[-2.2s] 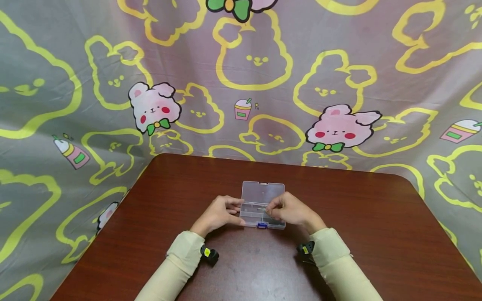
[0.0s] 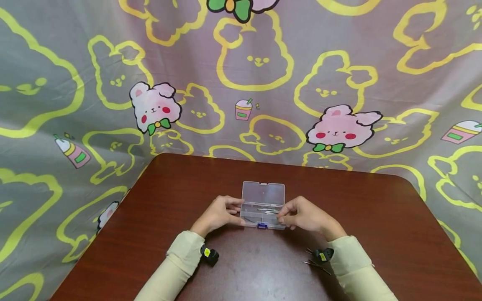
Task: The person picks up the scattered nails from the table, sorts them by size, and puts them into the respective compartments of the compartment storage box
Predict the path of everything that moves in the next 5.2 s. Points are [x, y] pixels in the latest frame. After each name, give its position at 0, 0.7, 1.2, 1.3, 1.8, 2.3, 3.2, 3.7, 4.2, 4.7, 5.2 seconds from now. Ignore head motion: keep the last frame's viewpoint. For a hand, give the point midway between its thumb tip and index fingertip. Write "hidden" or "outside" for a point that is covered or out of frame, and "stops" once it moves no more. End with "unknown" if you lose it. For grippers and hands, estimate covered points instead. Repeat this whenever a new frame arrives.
silver nail: hidden [316, 254] [316, 254] [316, 254] [316, 254] [316, 254] [315, 248] [314, 245] [292, 231] [284, 225] [276, 219]
right hand: [279, 223] [296, 235] [304, 245] [305, 247] [308, 248] [307, 249] [309, 241] [311, 236] [303, 231] [291, 225] [282, 220]

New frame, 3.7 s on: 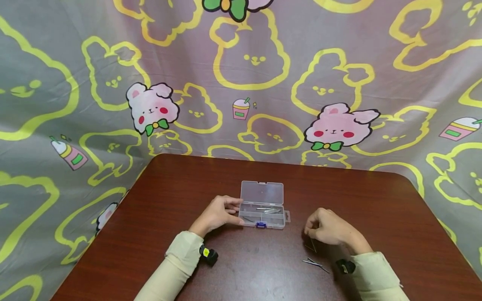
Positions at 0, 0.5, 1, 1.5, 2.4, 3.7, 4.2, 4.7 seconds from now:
silver nail: [313, 243] [291, 230] [282, 224] [275, 218] [265, 217] [252, 216] [249, 219] hidden
right hand: [309, 234] [302, 230] [290, 224] [281, 219] [268, 217] [254, 218] [258, 217] [275, 219]

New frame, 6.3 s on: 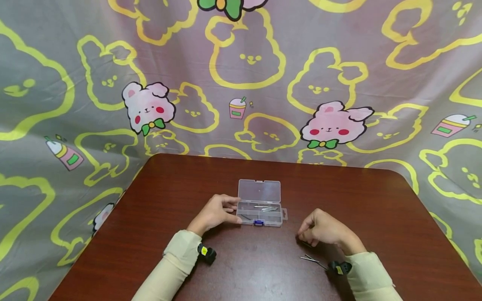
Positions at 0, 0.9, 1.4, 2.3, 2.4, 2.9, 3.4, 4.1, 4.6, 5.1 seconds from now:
silver nail: hidden hidden [304, 240] [295, 228] [292, 225] [280, 217] [274, 215] [271, 216] stops
right hand: [300, 239] [303, 244] [304, 236] [299, 227] [297, 226] [284, 218] [279, 215] [274, 214] [281, 216] [290, 232]

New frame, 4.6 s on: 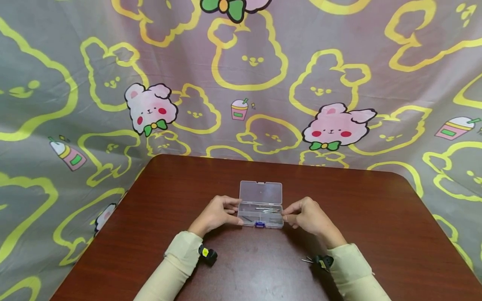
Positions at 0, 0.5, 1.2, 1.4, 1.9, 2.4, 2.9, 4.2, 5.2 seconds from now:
pair of short silver nails: [307, 260] [307, 260] [307, 260] [307, 260] [309, 260] [304, 251] [290, 240] [275, 220] [261, 216]
right hand: [282, 218] [292, 234] [306, 256] [311, 262] [316, 266] [313, 254] [296, 240] [279, 223] [265, 216]

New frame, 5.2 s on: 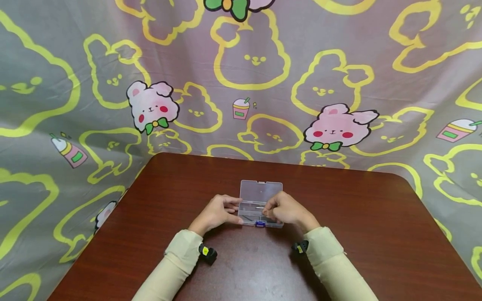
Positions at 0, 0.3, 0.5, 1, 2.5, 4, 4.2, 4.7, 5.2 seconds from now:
pair of short silver nails: [261, 216] [258, 214] [255, 214] [252, 217] [251, 218] hidden hidden hidden hidden
long silver nail: [322, 266] [322, 266] [322, 266] [322, 266] [322, 266] [322, 266] [322, 266] [319, 261] [311, 251]
right hand: [265, 216] [261, 214] [259, 214] [255, 215] [290, 231] [307, 258] [309, 261] [310, 254] [311, 240]

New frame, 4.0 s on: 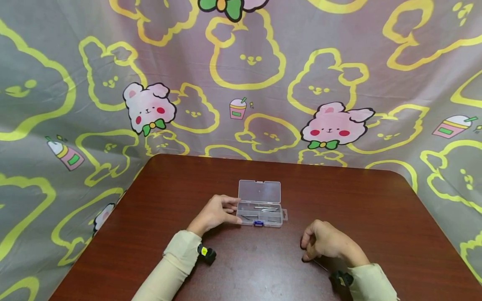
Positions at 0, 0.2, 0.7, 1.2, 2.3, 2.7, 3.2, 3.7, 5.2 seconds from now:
long silver nail: [320, 264] [320, 264] [316, 259] [308, 250] [289, 226] [283, 219] [279, 213] [273, 208] [264, 208]
right hand: [305, 257] [308, 259] [308, 252] [309, 238] [294, 219] [288, 214] [285, 211] [280, 206] [272, 205]

